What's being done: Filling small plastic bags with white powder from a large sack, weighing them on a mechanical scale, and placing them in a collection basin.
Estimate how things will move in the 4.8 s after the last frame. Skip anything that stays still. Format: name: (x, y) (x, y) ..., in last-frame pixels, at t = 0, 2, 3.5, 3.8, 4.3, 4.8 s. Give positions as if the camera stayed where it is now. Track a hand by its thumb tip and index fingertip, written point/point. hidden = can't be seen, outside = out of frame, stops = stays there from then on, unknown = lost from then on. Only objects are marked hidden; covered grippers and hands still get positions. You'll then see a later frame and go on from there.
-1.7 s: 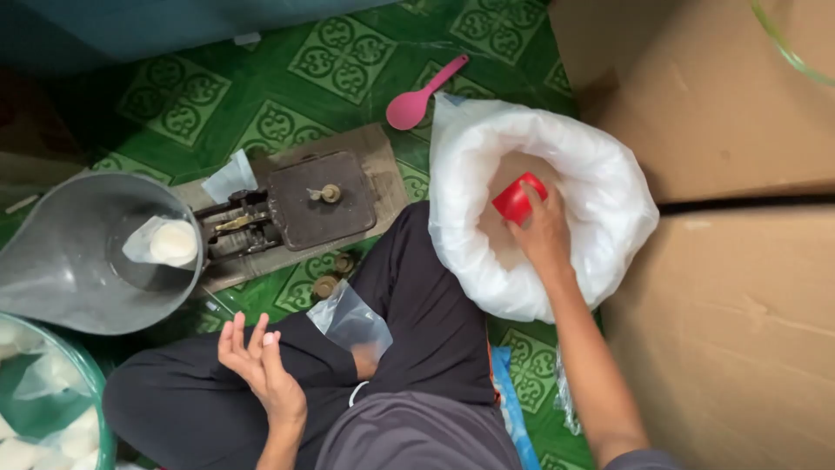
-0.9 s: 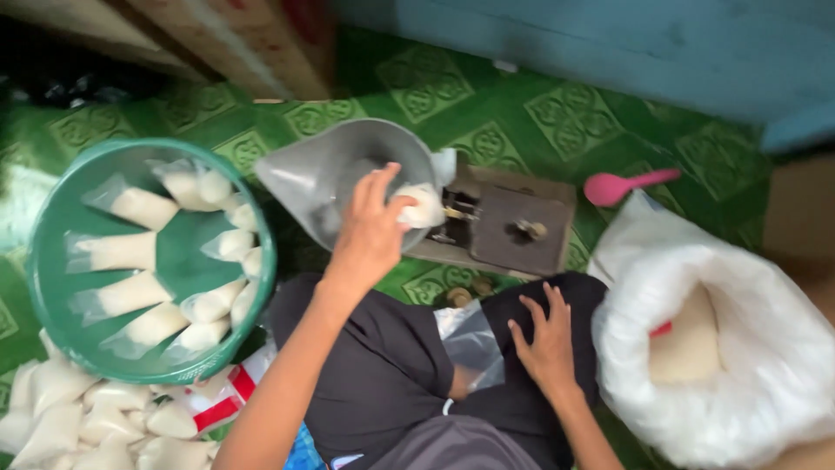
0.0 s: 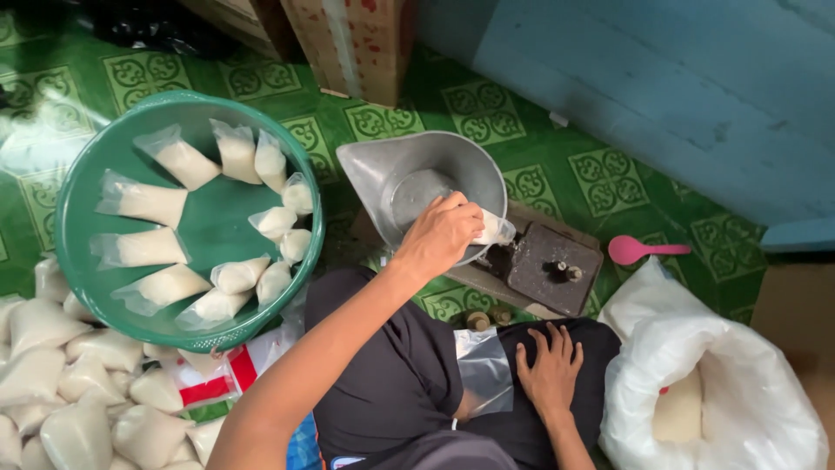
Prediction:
small clear plastic bag: (488, 227) (257, 195) stops
small clear plastic bag: (484, 371) (484, 371) (510, 376) (529, 382) (574, 410) (621, 421)
left hand: (476, 231)/(476, 237) (244, 209)/(247, 210) (510, 407)/(512, 407) (538, 406)/(540, 398) (583, 422)/(591, 418) (620, 427)/(640, 421)
right hand: (520, 349)/(534, 333) (534, 333)/(539, 323) (523, 368)/(535, 346) (545, 398)/(545, 398) (597, 425)/(594, 426) (669, 399)/(671, 396)

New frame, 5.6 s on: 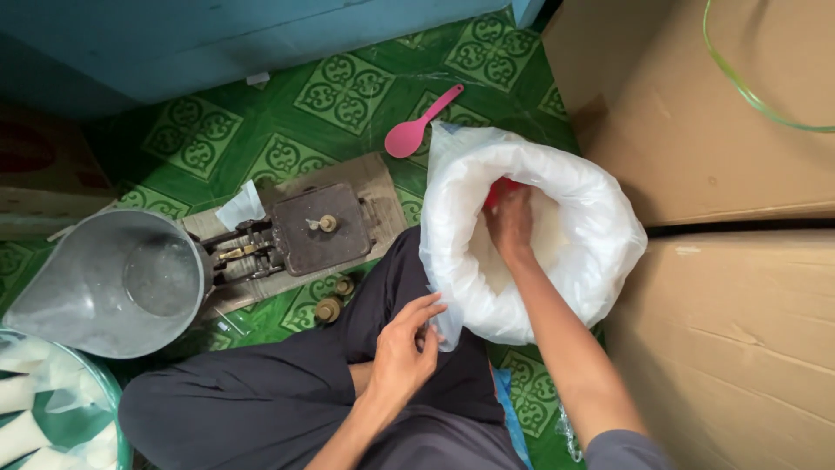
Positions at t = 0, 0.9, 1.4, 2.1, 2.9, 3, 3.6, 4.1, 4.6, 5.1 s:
red plastic cup: (501, 195) (542, 224) (555, 228) (567, 226) (569, 224) (581, 223) (511, 232) (545, 241) (580, 232) (560, 228)
small clear plastic bag: (445, 324) (481, 242) (497, 236) (508, 237) (507, 240) (507, 238) (488, 230) (491, 225) (497, 228) (499, 233)
left hand: (430, 333)/(444, 314) (470, 255)/(480, 228) (500, 250)/(506, 216) (516, 244)/(517, 210) (510, 246)/(517, 212) (507, 246)/(515, 212) (495, 255)/(498, 214) (497, 251)/(500, 206) (506, 255)/(505, 209) (514, 255)/(512, 209)
right hand: (484, 206)/(512, 178) (543, 234)/(565, 203) (546, 241)/(581, 200) (524, 247)/(574, 206) (549, 243)/(594, 203) (561, 237)/(607, 202) (492, 257)/(507, 223) (534, 252)/(560, 224) (566, 248)/(607, 210) (520, 254)/(570, 214)

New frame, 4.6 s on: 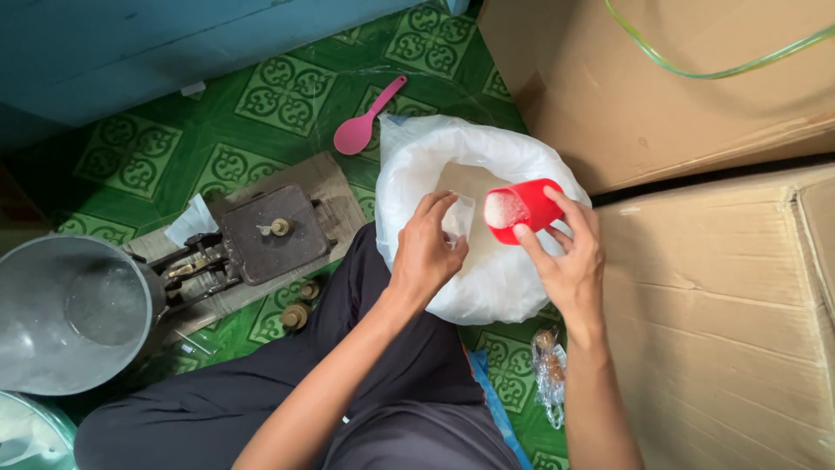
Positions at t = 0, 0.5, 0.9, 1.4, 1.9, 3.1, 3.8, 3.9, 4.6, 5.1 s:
red plastic cup: (523, 210) (502, 208) (495, 204) (526, 200) (467, 210) (515, 208) (496, 205) (496, 205) (470, 198) (446, 199)
left hand: (458, 240)/(453, 197) (466, 239)/(461, 196) (466, 240)/(464, 195) (459, 246)/(455, 206) (437, 243)/(445, 210) (470, 244)/(464, 204) (469, 239)/(467, 199) (467, 239)/(466, 200) (438, 247)/(451, 213) (441, 240)/(453, 205)
right hand: (512, 227)/(547, 187) (469, 237)/(508, 193) (465, 235)/(498, 197) (512, 214)/(551, 179) (449, 206)/(466, 211) (488, 238)/(531, 192) (470, 238)/(499, 206) (468, 239)/(500, 206) (455, 225)/(468, 188) (451, 225)/(466, 199)

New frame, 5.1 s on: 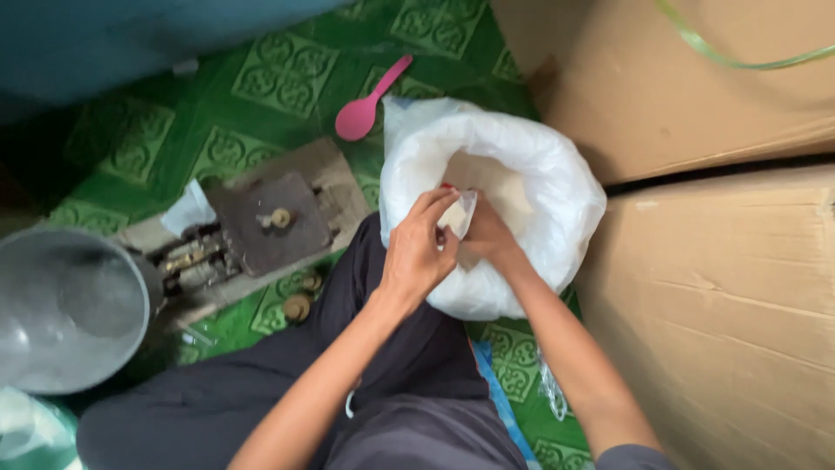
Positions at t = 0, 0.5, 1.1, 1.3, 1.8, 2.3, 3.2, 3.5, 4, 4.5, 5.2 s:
red plastic cup: (447, 188) (476, 201) (514, 214) (530, 209) (517, 199) (515, 198) (537, 183) (486, 201) (493, 218) (528, 205) (504, 198)
left hand: (445, 231)/(457, 195) (445, 232)/(458, 196) (452, 234)/(459, 195) (457, 236)/(460, 196) (471, 239)/(470, 195) (475, 236)/(474, 195) (465, 237)/(467, 197) (447, 243)/(453, 203) (442, 236)/(449, 198) (457, 236)/(461, 193) (465, 237)/(469, 198)
right hand: (453, 214)/(468, 188) (456, 222)/(466, 188) (513, 223)/(538, 193) (529, 218)/(557, 188) (487, 227)/(536, 181) (486, 229)/(530, 189) (507, 204)/(562, 172) (465, 222)/(485, 189) (482, 233)/(505, 201) (515, 224)/(557, 188) (476, 229)/(516, 198)

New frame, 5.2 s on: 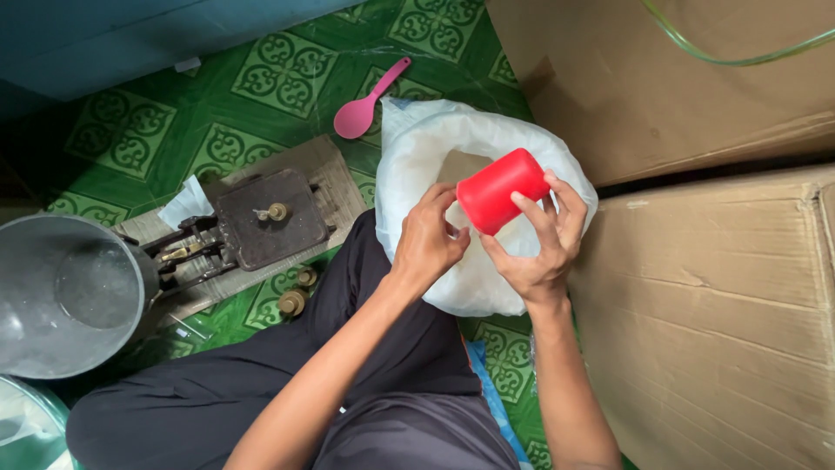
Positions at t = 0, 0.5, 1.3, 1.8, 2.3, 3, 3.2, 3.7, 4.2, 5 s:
red plastic cup: (502, 191) (508, 189) (460, 263) (460, 263) (460, 263) (460, 263) (460, 263) (460, 263) (460, 263) (466, 233)
small clear plastic bag: (457, 215) (457, 218) (455, 242) (366, 269) (172, 316) (168, 288) (178, 282) (182, 283) (135, 283) (135, 283)
left hand: (463, 231)/(467, 193) (454, 239)/(461, 198) (445, 268)/(454, 231) (315, 334)/(322, 304) outside/(26, 398) (78, 359)/(72, 328) (93, 352)/(89, 322) (80, 356)/(85, 324) (161, 370)/(151, 349) (534, 234)/(517, 169)
right hand: (475, 221)/(514, 190) (486, 211)/(522, 177) (467, 236)/(472, 235) (335, 310)/(349, 306) (76, 386)/(98, 377) (114, 321)/(119, 308) (126, 310)/(135, 298) (136, 309)/(133, 290) (253, 277)/(251, 234) (485, 182)/(518, 143)

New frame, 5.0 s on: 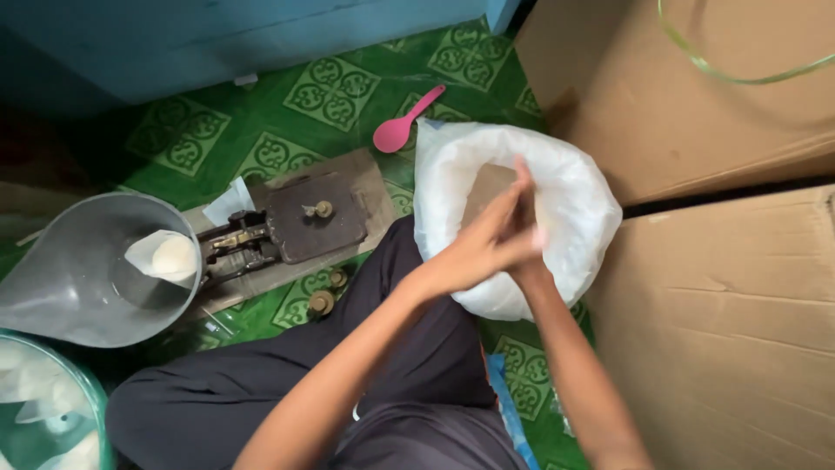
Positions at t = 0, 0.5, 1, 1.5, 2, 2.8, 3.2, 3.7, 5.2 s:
red plastic cup: (475, 250) (478, 237) (512, 224) (391, 207) (178, 232) (43, 280) (48, 280) (74, 264) (461, 218)
left hand: (542, 241)/(527, 184) (334, 351)/(331, 334) (329, 362)/(322, 352) (326, 376)/(317, 369) (325, 382)/(317, 376) (321, 382)/(312, 376) (323, 379)/(313, 375) (323, 378)/(313, 374) (332, 365)/(328, 366)
right hand: (496, 198)/(528, 163) (470, 244)/(485, 222) (511, 236)/(528, 205) (383, 232)/(386, 181) (167, 274)/(140, 214) (50, 338)/outside (57, 333)/outside (62, 317)/(24, 258) (453, 232)/(455, 207)

